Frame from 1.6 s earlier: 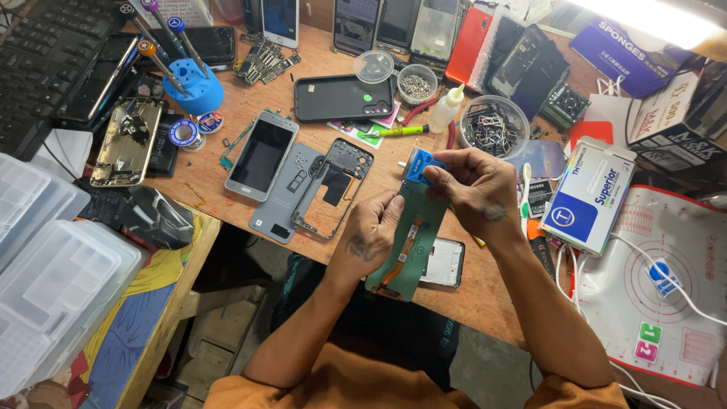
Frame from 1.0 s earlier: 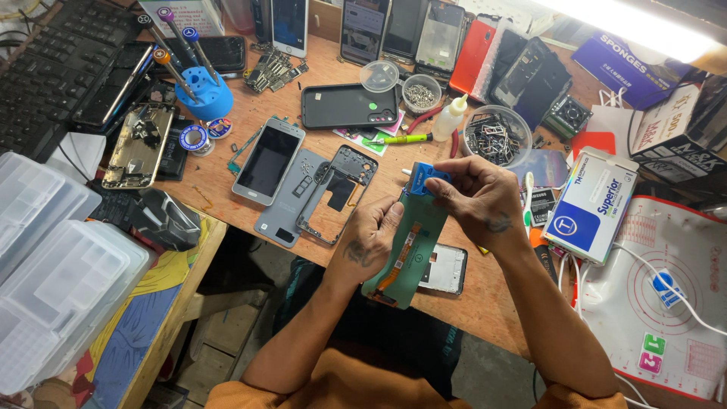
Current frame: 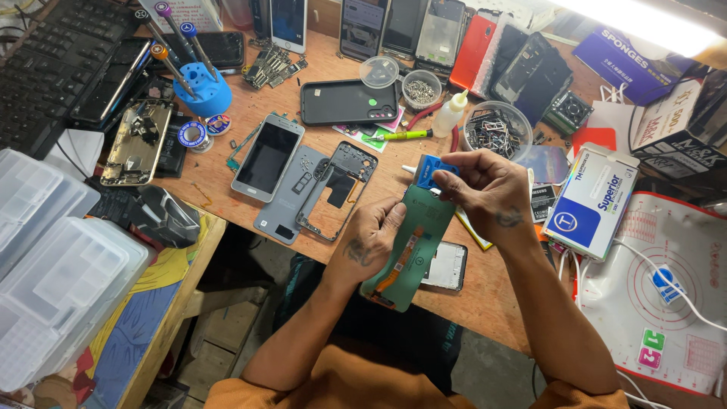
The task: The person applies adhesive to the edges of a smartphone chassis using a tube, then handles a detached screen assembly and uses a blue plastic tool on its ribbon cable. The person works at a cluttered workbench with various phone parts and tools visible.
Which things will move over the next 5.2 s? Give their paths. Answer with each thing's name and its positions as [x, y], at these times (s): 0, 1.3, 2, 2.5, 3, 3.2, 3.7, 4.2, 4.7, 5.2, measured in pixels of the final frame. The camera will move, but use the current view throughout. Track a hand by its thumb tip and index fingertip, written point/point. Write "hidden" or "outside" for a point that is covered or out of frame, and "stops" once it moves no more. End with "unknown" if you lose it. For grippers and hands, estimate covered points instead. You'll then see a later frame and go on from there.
green-backed phone screen assembly with ribbon cable: [408, 249] [407, 248] [367, 225] [345, 218] [348, 216] [365, 223] [397, 219] [410, 218] stops
small blue plastic tool: [436, 174] [439, 166] outside hidden hidden hidden hidden hidden hidden hidden
left hand: [406, 202]/[415, 218] [403, 202]/[411, 218] [347, 182]/[358, 207] [319, 178]/[330, 209] [322, 180]/[336, 207] [339, 187]/[358, 203] [375, 192]/[380, 184] [372, 178]/[379, 183] stops
right hand: [439, 176]/[443, 163] [443, 170]/[448, 156] outside outside outside [403, 124]/[426, 92] [404, 203]/[406, 197] [416, 205]/[417, 199] [419, 204]/[416, 192] [419, 206]/[413, 190]

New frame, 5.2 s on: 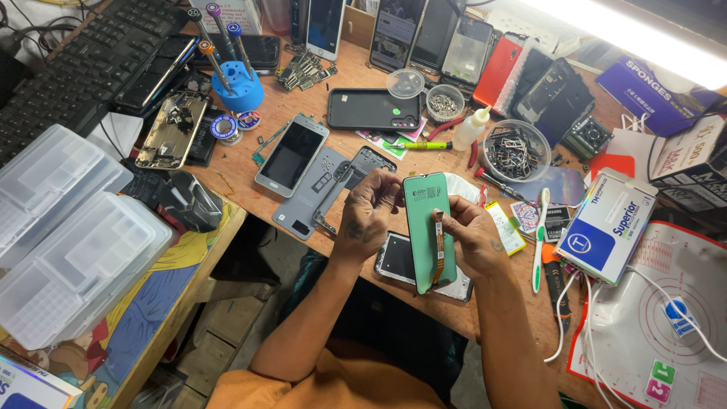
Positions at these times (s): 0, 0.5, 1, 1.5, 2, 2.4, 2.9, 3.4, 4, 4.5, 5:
green-backed phone screen assembly with ribbon cable: [429, 232] [435, 232] [434, 234] [437, 238] [444, 241] [460, 229] [472, 223] stops
left hand: [398, 185]/[405, 190] [400, 181]/[405, 184] [409, 184]/[410, 189] [410, 185]/[411, 188] [408, 181]/[409, 184] [400, 172]/[399, 171] [427, 166]/[422, 165] [428, 163]/[428, 162] [432, 170]/[424, 174] [423, 166]/[430, 175] [431, 168]/[425, 174]
right hand: [439, 216]/[434, 201] [445, 215]/[437, 202] [446, 216]/[437, 202] [445, 216]/[432, 206] [452, 218]/[434, 206] [468, 207]/[452, 196] [482, 202]/[469, 191] [482, 203]/[470, 192] [482, 204]/[472, 190] stops

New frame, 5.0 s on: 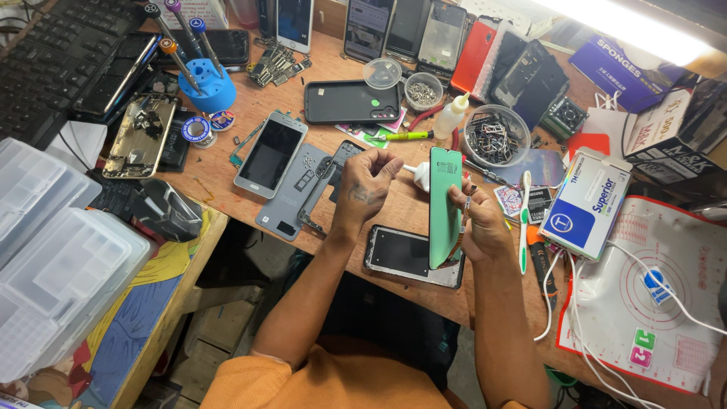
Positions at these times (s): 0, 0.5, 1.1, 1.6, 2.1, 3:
left hand: [402, 159]/[397, 165] [403, 161]/[396, 160] [397, 157]/[396, 149] [402, 159]/[405, 136] [414, 155]/[412, 147] [434, 167]/[438, 163]

